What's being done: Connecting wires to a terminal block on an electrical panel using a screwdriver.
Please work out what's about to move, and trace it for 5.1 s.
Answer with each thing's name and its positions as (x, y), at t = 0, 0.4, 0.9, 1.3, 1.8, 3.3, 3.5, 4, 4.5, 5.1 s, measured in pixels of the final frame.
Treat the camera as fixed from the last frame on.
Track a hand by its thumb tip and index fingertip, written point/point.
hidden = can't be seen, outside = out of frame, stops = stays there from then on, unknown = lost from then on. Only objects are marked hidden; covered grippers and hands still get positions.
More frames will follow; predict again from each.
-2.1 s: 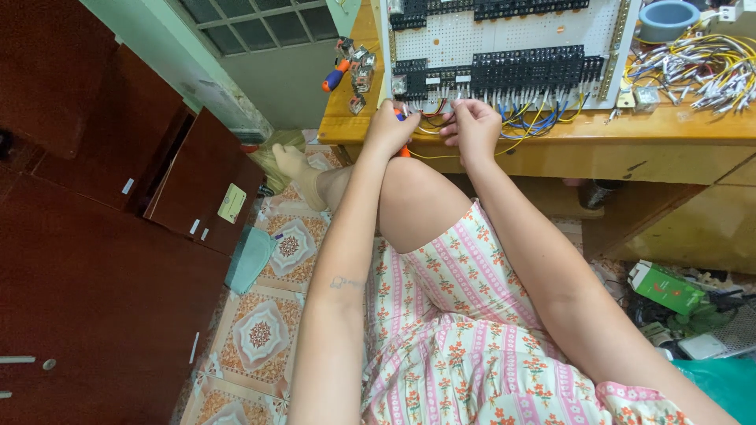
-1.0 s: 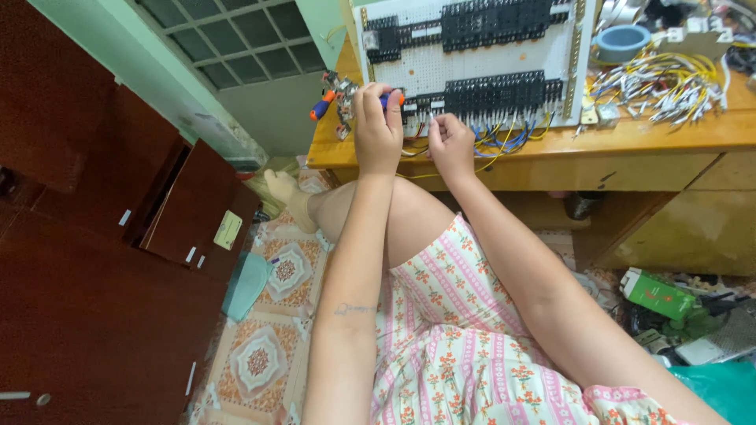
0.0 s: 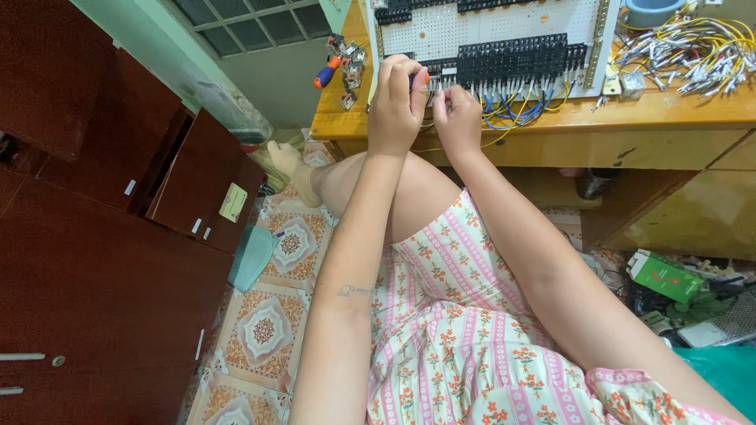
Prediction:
left hand: (425, 76)/(418, 66) (435, 82)/(430, 74) (443, 89)/(430, 79) (439, 90)/(438, 54) (434, 85)/(422, 61) (426, 91)/(414, 56) (428, 81)/(419, 60) (420, 84)/(421, 49) (428, 92)/(436, 57) (439, 93)/(433, 59)

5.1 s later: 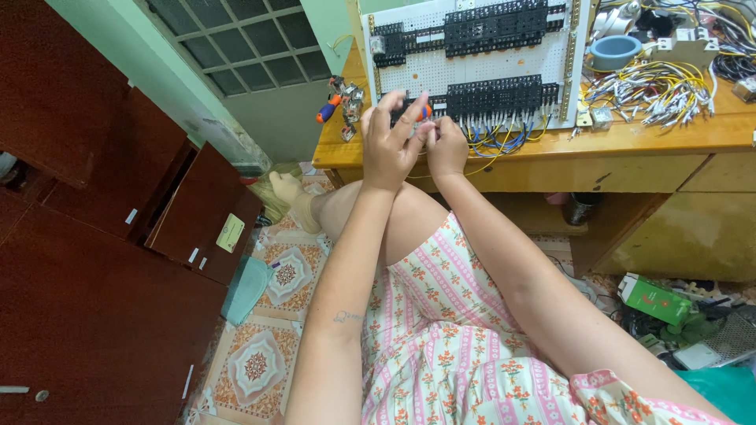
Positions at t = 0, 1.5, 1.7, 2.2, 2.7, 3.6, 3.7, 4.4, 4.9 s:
left hand: (431, 123)/(426, 93) (415, 116)/(418, 90) (431, 123)/(424, 94) (424, 120)/(422, 95) (416, 120)/(418, 88) (428, 122)/(434, 98) (425, 123)/(433, 96) (437, 132)/(448, 109) (437, 124)/(443, 112)

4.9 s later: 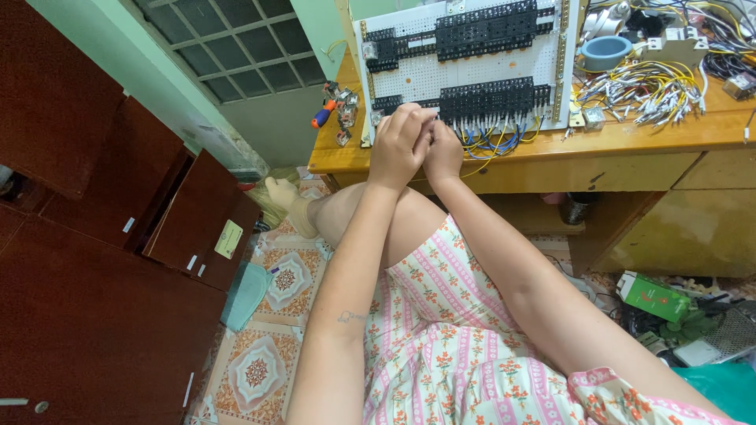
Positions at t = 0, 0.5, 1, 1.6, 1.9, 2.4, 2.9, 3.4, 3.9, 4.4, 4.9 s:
orange and blue screwdriver: hidden hidden hidden (359, 143) (368, 141) (374, 137) (393, 136) (386, 133) stops
left hand: (429, 126)/(435, 114) (427, 132)/(440, 121) (430, 139)/(441, 129) (356, 143)/(359, 136) (366, 139)/(371, 134) (376, 144)/(374, 131) (392, 145)/(396, 127) (393, 136)/(388, 117) (391, 138)/(380, 112) (380, 148)/(370, 114) (388, 143)/(376, 117)
right hand: (426, 133)/(429, 135) (424, 131)/(429, 136) (417, 153)/(418, 148) (414, 174)/(418, 166) (399, 167)/(404, 161) (384, 160)/(391, 157) (396, 152)/(399, 147) (399, 146)/(401, 148) stops

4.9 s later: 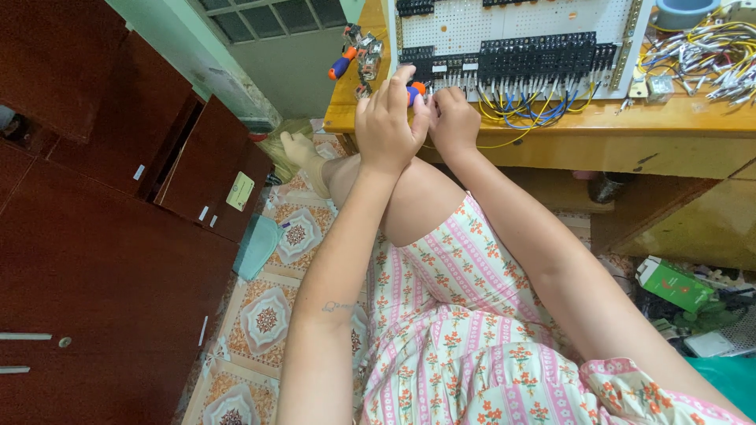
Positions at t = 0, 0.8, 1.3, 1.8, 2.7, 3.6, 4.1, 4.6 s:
orange and blue screwdriver: (415, 92) (419, 94) (420, 91) (420, 92) (420, 93) (429, 86) stops
left hand: (418, 99)/(408, 67) (432, 100)/(422, 65) (433, 93)/(418, 62) (433, 92)/(419, 70) (426, 91)/(414, 68) (426, 88)/(428, 46) (426, 95)/(436, 55) (421, 90)/(443, 52)

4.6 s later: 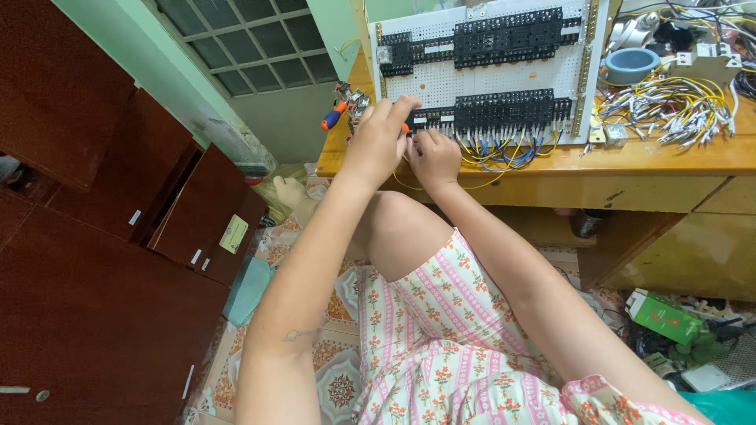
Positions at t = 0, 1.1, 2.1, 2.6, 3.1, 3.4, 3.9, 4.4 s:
orange and blue screwdriver: (404, 129) (307, 170) (315, 195) (308, 212) (412, 204) (411, 200) (452, 207) (449, 212)
short yellow wire: hidden hidden (627, 94) (681, 21) (473, 185) (481, 191) (518, 197) (512, 180)
left hand: (401, 132)/(419, 100) (290, 180)/(291, 170) (300, 202)/(294, 190) (308, 210)/(297, 191) (432, 208)/(437, 189) (437, 203)/(436, 192) (480, 209)/(472, 200) (476, 209)/(464, 201)
right hand: (412, 140)/(416, 141) (532, 153)/(531, 153) (645, 90)/(654, 86) (721, 36)/(724, 41) (507, 199)/(505, 196) (520, 208)/(517, 204) (500, 220)/(493, 205) (489, 204)/(485, 199)

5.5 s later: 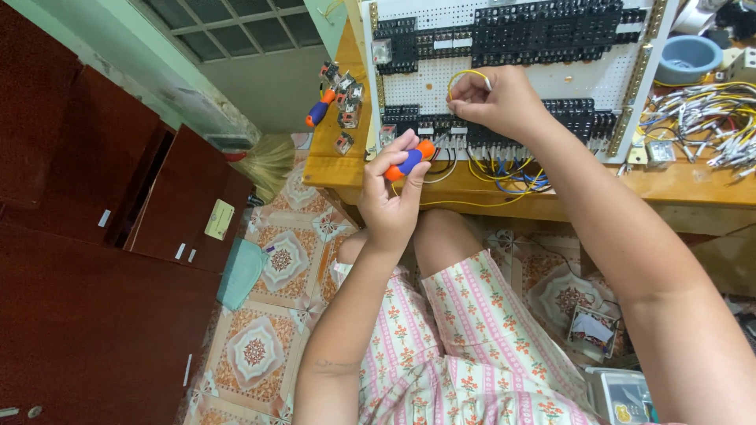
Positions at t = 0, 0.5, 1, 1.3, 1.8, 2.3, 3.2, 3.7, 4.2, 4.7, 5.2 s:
orange and blue screwdriver: (413, 158) (424, 165) (431, 166) (426, 166) (421, 168) (424, 168) (430, 169) (429, 167) (419, 166) stops
short yellow wire: (463, 72) (457, 68) (452, 66) (460, 57) (459, 62) (458, 62) (448, 62) (452, 61) (445, 70) stops
left hand: (428, 166)/(403, 159) (441, 170)/(417, 166) (440, 175)/(431, 163) (435, 177)/(422, 165) (430, 177)/(418, 168) (431, 178)/(422, 166) (432, 178)/(434, 169) (433, 182)/(427, 166) (423, 175)/(413, 162) (420, 175)/(403, 148) (425, 168)/(407, 163)
right hand: (457, 108)/(457, 102) (450, 109)/(448, 101) (444, 107)/(440, 97) (454, 96)/(454, 92) (451, 102)/(452, 96) (450, 104)/(449, 98) (442, 104)/(439, 95) (445, 103)/(445, 97) stops

